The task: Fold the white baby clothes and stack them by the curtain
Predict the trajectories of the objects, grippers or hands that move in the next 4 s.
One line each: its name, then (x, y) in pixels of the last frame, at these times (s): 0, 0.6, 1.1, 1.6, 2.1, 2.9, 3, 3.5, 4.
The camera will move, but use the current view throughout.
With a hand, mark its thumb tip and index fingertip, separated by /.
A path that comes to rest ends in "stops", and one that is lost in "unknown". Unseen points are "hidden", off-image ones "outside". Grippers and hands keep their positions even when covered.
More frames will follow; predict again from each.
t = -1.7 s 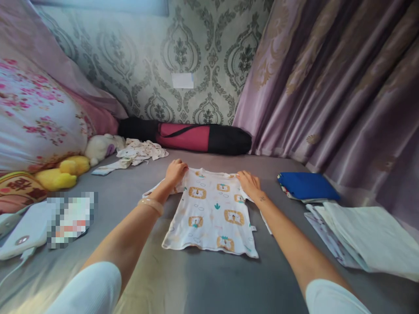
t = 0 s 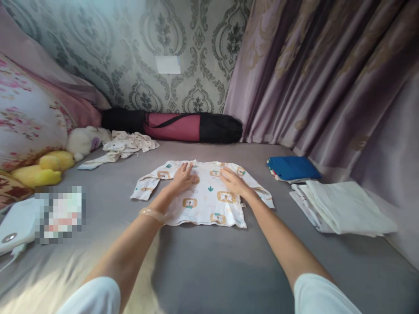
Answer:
left hand: (194, 176)/(192, 167) (173, 189)/(171, 192) (178, 202)/(169, 208) (173, 199)/(170, 194) (173, 205)/(167, 207) (175, 198)/(164, 207) (175, 197)/(166, 206) (145, 186)/(136, 185) (131, 179)/(131, 174)
right hand: (223, 177)/(222, 171) (259, 180)/(261, 179) (238, 212)/(246, 219) (244, 214)/(244, 206) (205, 205)/(202, 198) (219, 223)/(218, 228) (210, 212)/(211, 221) (165, 177)/(167, 173) (174, 166)/(168, 166)

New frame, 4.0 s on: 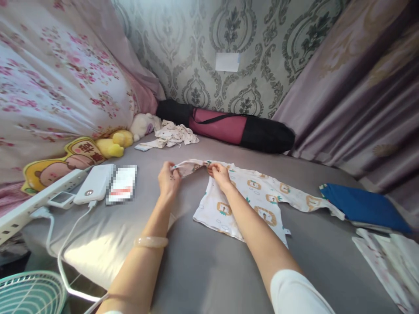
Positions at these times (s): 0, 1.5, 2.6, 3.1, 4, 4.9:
white baby shirt with lion print: (242, 201) (243, 204) (256, 208) (249, 206) (241, 203) (239, 202)
left hand: (176, 170)/(176, 165) (245, 185)/(243, 181) unknown
right hand: (213, 166)/(207, 165) (312, 199)/(312, 199) (290, 193)/(276, 184) (280, 236)/(284, 241) (270, 246)/(257, 235) (268, 249)/(257, 236)

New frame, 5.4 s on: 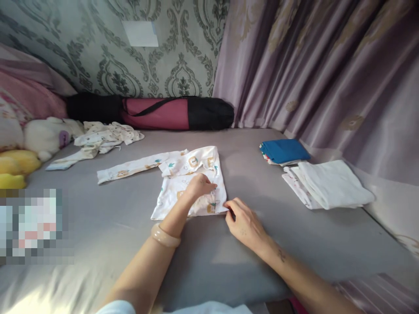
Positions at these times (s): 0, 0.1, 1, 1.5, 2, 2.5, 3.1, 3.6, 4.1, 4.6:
left hand: (216, 186)/(210, 191) (216, 187)/(212, 190) (202, 172)/(200, 172) (169, 166)/(170, 159) (176, 162)/(177, 161) (167, 157)/(168, 156) (176, 163)/(174, 162) (171, 154)/(167, 156) (167, 160)/(163, 163) (169, 159)/(164, 158)
right hand: (231, 211)/(225, 209) (231, 211)/(224, 209) (218, 191)/(216, 179) (226, 152)/(220, 150) (217, 149)/(212, 147) (215, 154)/(210, 154) (217, 151)/(211, 150) (221, 148)/(217, 147) (208, 155)/(203, 153) (214, 149)/(209, 148)

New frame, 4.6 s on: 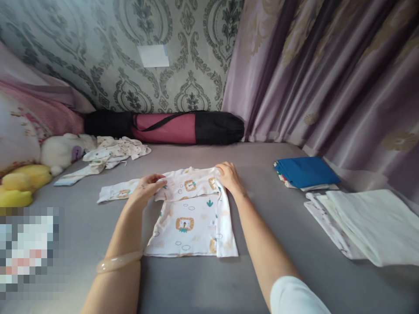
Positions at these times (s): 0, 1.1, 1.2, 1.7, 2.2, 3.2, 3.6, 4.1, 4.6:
left hand: (169, 181)/(166, 178) (162, 175)/(157, 174) (160, 174)/(155, 175) (161, 176)/(159, 174) (159, 175)/(158, 173) (218, 231)/(226, 236) (220, 232)/(225, 239) (222, 237)/(224, 242) (183, 198)/(183, 202)
right hand: (221, 168)/(215, 166) (203, 182)/(209, 171) (203, 182)/(208, 172) (218, 181)/(219, 171) (212, 186)/(216, 177) (227, 178)/(219, 169) (228, 177)/(219, 169) (229, 174)/(221, 168) (206, 184)/(213, 174)

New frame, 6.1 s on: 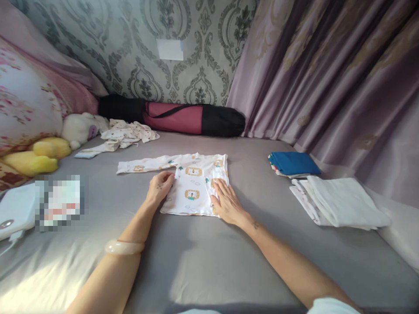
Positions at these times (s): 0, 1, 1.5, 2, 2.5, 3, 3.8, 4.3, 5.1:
left hand: (174, 176)/(174, 178) (167, 171)/(167, 173) (152, 169)/(152, 171) (131, 167)/(129, 166) (131, 167)/(120, 170) unknown
right hand: (212, 197)/(214, 182) (215, 163)/(221, 156) (212, 166)/(218, 157) (209, 181)/(214, 171) (216, 174)/(218, 167) (213, 167)/(210, 163) (192, 153)/(190, 153) (179, 147)/(177, 154) (198, 144)/(198, 137)

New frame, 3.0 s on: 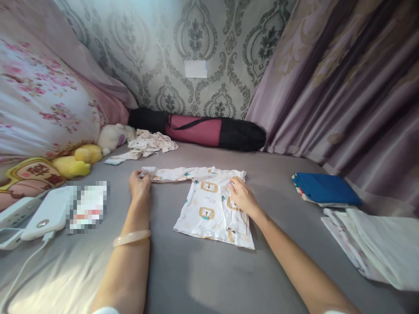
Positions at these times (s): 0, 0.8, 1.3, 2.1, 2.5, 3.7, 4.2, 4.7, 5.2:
white baby shirt with lion print: (215, 203) (215, 203) (213, 203) (216, 203) (217, 203) (216, 204) (219, 204) (223, 203) (223, 203)
right hand: (230, 185)/(227, 180) (209, 167)/(206, 167) (197, 162)/(194, 168) (217, 161)/(217, 153) (226, 155)/(228, 150) (244, 150)/(245, 148) (252, 149)/(254, 147) (256, 152)/(259, 151) (257, 154)/(260, 154)

